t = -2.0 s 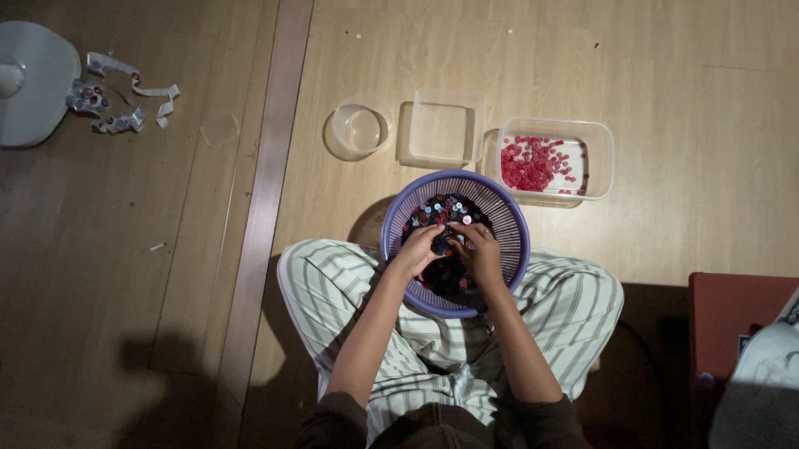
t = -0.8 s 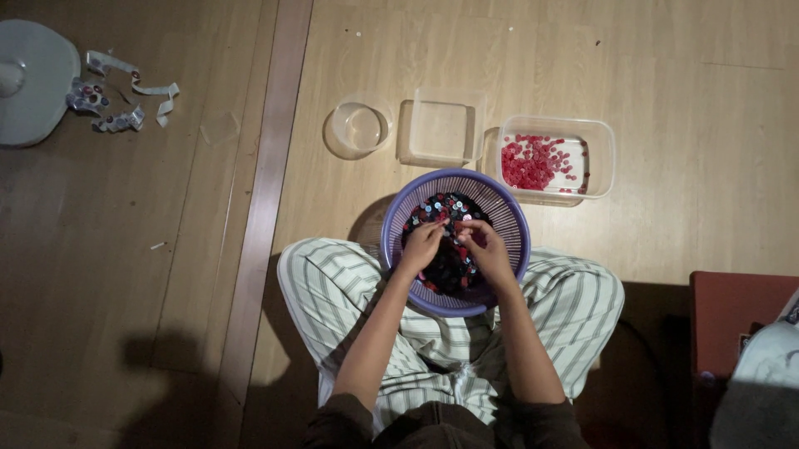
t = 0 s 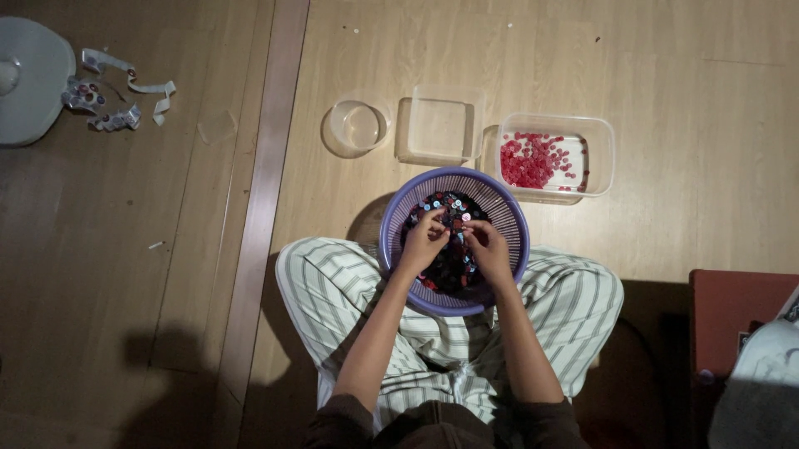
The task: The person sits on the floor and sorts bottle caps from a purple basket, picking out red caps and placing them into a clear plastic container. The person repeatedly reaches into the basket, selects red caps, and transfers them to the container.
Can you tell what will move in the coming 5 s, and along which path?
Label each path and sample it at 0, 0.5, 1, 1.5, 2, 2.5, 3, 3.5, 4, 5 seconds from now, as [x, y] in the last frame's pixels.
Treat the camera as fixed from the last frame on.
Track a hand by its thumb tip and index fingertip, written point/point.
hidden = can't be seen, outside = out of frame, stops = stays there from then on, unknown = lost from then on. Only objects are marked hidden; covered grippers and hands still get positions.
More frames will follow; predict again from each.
left hand: [447, 234]/[446, 211] [453, 234]/[457, 228] [436, 225]/[438, 218] [428, 248]/[432, 240] [431, 237]/[436, 235] [435, 246]/[439, 236] [452, 226]/[448, 213] [452, 227]/[447, 215] [454, 230]/[449, 218] [450, 231]/[440, 220]
right hand: [463, 233]/[464, 222] [458, 234]/[459, 228] [524, 176]/[532, 169] [466, 213]/[469, 207] [467, 220]/[468, 211] [466, 218]/[467, 210] [455, 227]/[454, 215] [452, 230]/[453, 220] [453, 229]/[454, 221] [479, 206]/[479, 204]

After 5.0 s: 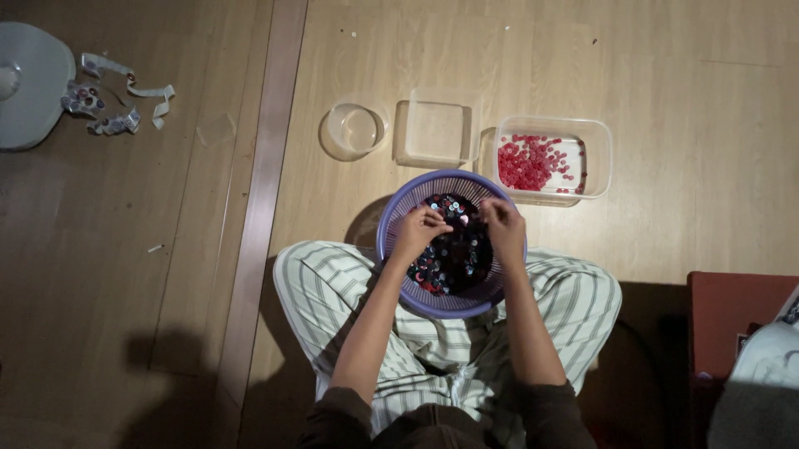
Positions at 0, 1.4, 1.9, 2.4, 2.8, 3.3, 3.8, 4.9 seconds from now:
left hand: [452, 229]/[442, 219] [438, 290]/[440, 254] [448, 239]/[448, 228] [439, 218]/[437, 215] [438, 217]/[432, 205] [439, 218]/[447, 214] [445, 215]/[449, 216] [428, 213]/[428, 207]
right hand: [481, 205]/[481, 203] [449, 286]/[452, 262] [459, 247]/[464, 229] [467, 238]/[469, 222] [469, 234]/[472, 218] [473, 229]/[472, 216] [480, 228]/[472, 216] [478, 241]/[474, 231]

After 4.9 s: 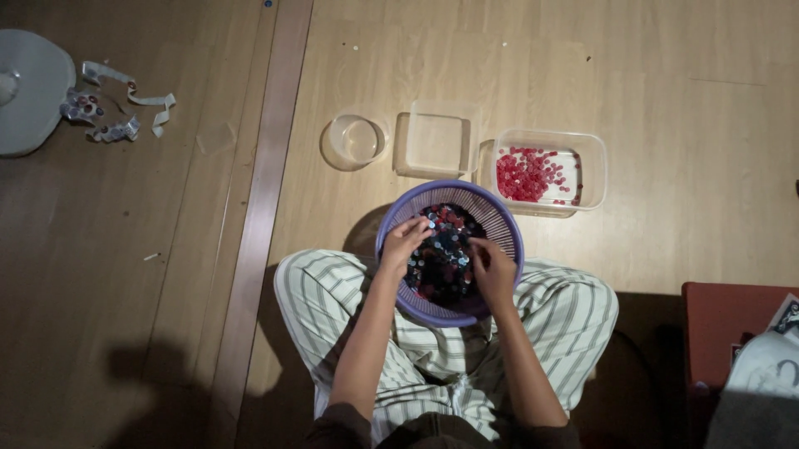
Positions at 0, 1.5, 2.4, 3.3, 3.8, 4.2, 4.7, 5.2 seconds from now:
left hand: [425, 222]/[424, 216] [467, 273]/[472, 266] [432, 244]/[430, 233] [449, 228]/[449, 222] [454, 237]/[444, 226] [450, 232]/[446, 226] stops
right hand: [474, 250]/[470, 240] [537, 198]/[547, 186] [465, 259]/[460, 246] [458, 228]/[450, 220] [471, 227]/[457, 217] [467, 230]/[454, 216] [459, 242]/[456, 214] [458, 249]/[450, 217]

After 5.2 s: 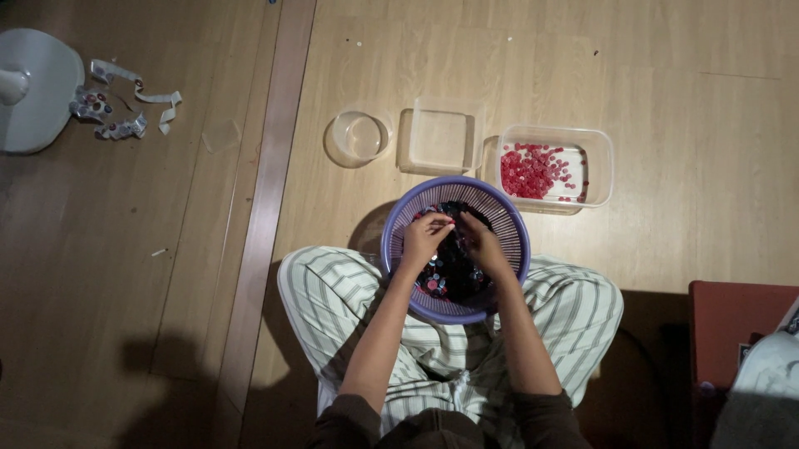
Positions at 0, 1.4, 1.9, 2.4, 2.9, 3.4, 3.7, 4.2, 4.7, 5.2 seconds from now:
small red cap: [451, 223] [476, 191] hidden hidden hidden hidden hidden hidden hidden hidden
left hand: [454, 226]/[452, 217] [479, 196]/[473, 186] [505, 202]/[500, 180] [442, 295]/[442, 255] [446, 285]/[445, 246] [444, 226]/[438, 219] [436, 215]/[432, 209] [438, 218]/[439, 212] [424, 225]/[431, 211] [440, 221]/[444, 214]
right hand: [465, 245]/[457, 213] [479, 222]/[471, 215] [460, 248]/[456, 237] [447, 297]/[454, 259] [440, 291]/[454, 260] [468, 236]/[471, 224] [486, 228]/[484, 216] [481, 233]/[481, 217] [455, 234]/[455, 221] [459, 234]/[464, 229]

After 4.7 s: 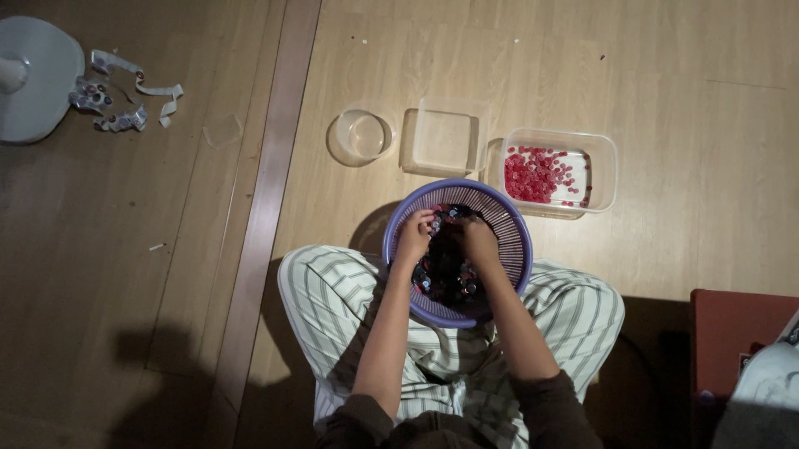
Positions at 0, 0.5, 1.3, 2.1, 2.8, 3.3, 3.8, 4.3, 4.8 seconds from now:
left hand: [423, 227]/[431, 213] [440, 223]/[444, 216] [456, 219]/[457, 215] [486, 194]/[485, 190] [462, 230]/[462, 228] [462, 235]/[466, 235] [460, 236]/[464, 231] [455, 231]/[450, 226] [466, 220]/[463, 217]
right hand: [455, 237]/[455, 224] [458, 236]/[463, 232] [479, 216]/[486, 219] [474, 235]/[471, 237] [476, 240]/[477, 229] [540, 189]/[549, 185] [477, 232]/[477, 233] [463, 250]/[466, 253] [459, 245]/[460, 242]

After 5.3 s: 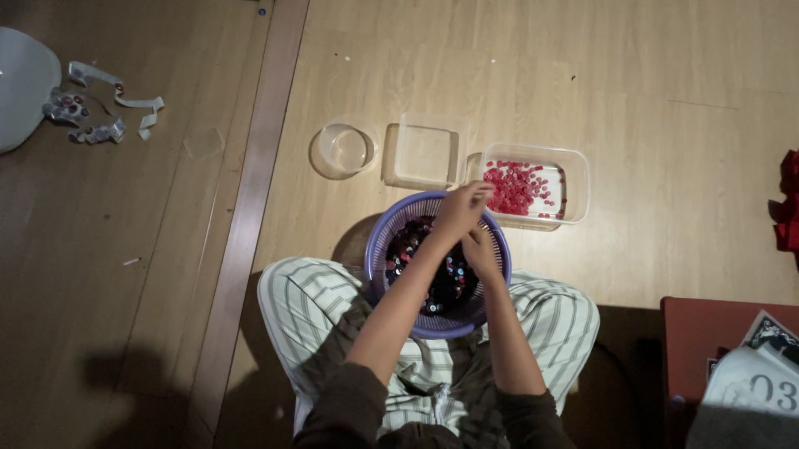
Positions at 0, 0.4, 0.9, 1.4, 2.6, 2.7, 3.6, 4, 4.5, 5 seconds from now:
left hand: [490, 200]/[498, 186] [446, 229]/[446, 220] [440, 227]/[437, 221] [437, 229]/[438, 226] [433, 278]/[434, 257] [434, 247]/[430, 236] [410, 242]/[411, 241] [427, 248]/[423, 236] [429, 240]/[429, 236] [471, 223]/[468, 215]
right hand: [460, 230]/[456, 221] [453, 221]/[449, 216] [451, 227]/[446, 222] [508, 200]/[524, 181] [437, 285]/[444, 267] [445, 262]/[452, 243] [472, 245]/[468, 229] [472, 249]/[466, 233] [470, 250]/[463, 233] [460, 258]/[455, 250]

